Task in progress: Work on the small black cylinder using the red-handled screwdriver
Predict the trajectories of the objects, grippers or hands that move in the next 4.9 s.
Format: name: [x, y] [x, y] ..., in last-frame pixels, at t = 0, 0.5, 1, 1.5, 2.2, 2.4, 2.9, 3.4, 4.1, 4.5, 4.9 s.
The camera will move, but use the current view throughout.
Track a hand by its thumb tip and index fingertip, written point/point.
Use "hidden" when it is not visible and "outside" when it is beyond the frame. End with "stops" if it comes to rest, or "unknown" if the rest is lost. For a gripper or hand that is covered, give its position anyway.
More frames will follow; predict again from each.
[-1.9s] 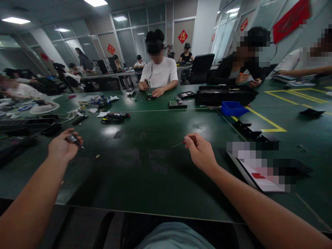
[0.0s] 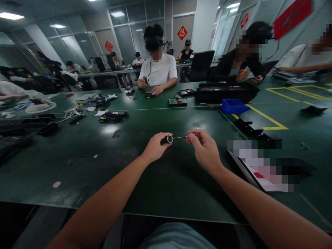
right hand: [190, 134]/[188, 134] [187, 133]/[191, 144] [186, 140]/[183, 137] [188, 137]/[183, 135] [197, 128]/[193, 134] [196, 129]/[192, 133] [187, 134]/[185, 137] [191, 132]/[188, 136] stops

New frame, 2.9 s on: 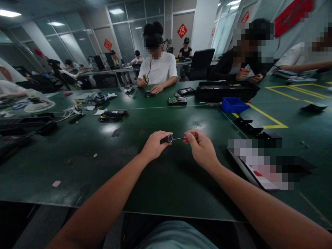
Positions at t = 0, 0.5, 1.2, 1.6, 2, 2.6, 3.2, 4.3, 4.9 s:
small black cylinder: [167, 139] [167, 140] [166, 140] [166, 140] [166, 141] [167, 142] [162, 133] [169, 144] [115, 134]
left hand: [170, 143]/[174, 134] [170, 144]/[173, 134] [170, 144]/[173, 135] [170, 145]/[173, 135] [169, 145]/[173, 136] [170, 146]/[173, 137] [166, 135]/[165, 128] [174, 144]/[175, 145] [116, 126]/[119, 127]

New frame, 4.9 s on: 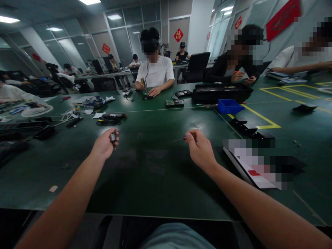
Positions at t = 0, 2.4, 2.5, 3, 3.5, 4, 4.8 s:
small black cylinder: hidden [25, 155] [39, 148] [128, 136] [169, 141] [164, 140] [165, 142]
left hand: [114, 129]/[116, 130] [27, 148]/[25, 146] [38, 144]/[36, 141] [127, 133]/[127, 128] [170, 145]/[174, 136] [167, 144]/[169, 136] [169, 145]/[171, 136]
right hand: [187, 133]/[185, 137] [184, 135]/[183, 139] [184, 135]/[183, 139] [184, 135]/[183, 139] [186, 136]/[183, 138] [186, 134]/[184, 135] [181, 135]/[189, 146]

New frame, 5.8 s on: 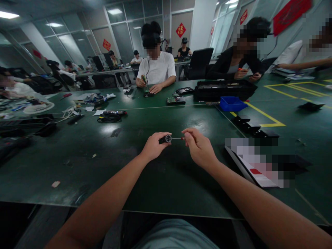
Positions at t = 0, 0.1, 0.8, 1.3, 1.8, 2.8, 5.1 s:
small black cylinder: [165, 139] [165, 139] [166, 139] [166, 140] [162, 134] [157, 142] hidden
left hand: [170, 143]/[172, 134] [170, 143]/[172, 134] [170, 143]/[172, 134] [170, 145]/[172, 137] [167, 138]/[166, 129] [164, 144]/[162, 144] unknown
right hand: [186, 134]/[182, 134] [187, 133]/[184, 132] [193, 128]/[189, 131] [186, 133]/[184, 135] [188, 132]/[186, 134] [186, 133]/[185, 136] [183, 135]/[181, 138]

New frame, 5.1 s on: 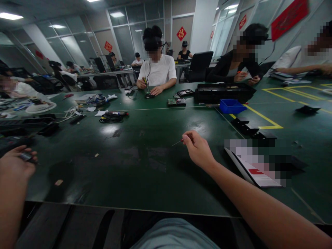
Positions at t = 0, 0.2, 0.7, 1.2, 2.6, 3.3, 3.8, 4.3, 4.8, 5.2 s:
red-handled screwdriver: [182, 141] [182, 141] [182, 140] [183, 141] [182, 138] [181, 139] [182, 139] [185, 136] [187, 135] [184, 138]
small black cylinder: hidden [66, 144] [148, 130] [169, 141] stops
right hand: [184, 136]/[182, 139] [184, 136]/[182, 139] [184, 136]/[182, 138] [182, 136]/[183, 140] [184, 134]/[190, 143] [181, 139]/[181, 137] [185, 136]/[181, 138] [190, 131]/[187, 134] [193, 130]/[189, 133] [184, 134]/[189, 141]

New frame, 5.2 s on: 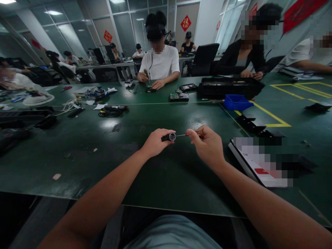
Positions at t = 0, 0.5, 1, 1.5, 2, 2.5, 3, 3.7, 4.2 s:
right hand: [187, 130]/[192, 137] [187, 135]/[185, 132] [188, 133]/[184, 132] [196, 125]/[192, 129] [194, 126]/[191, 128] [192, 127]/[189, 130] [188, 128]/[191, 138] [186, 135]/[184, 134] [189, 132]/[184, 133]

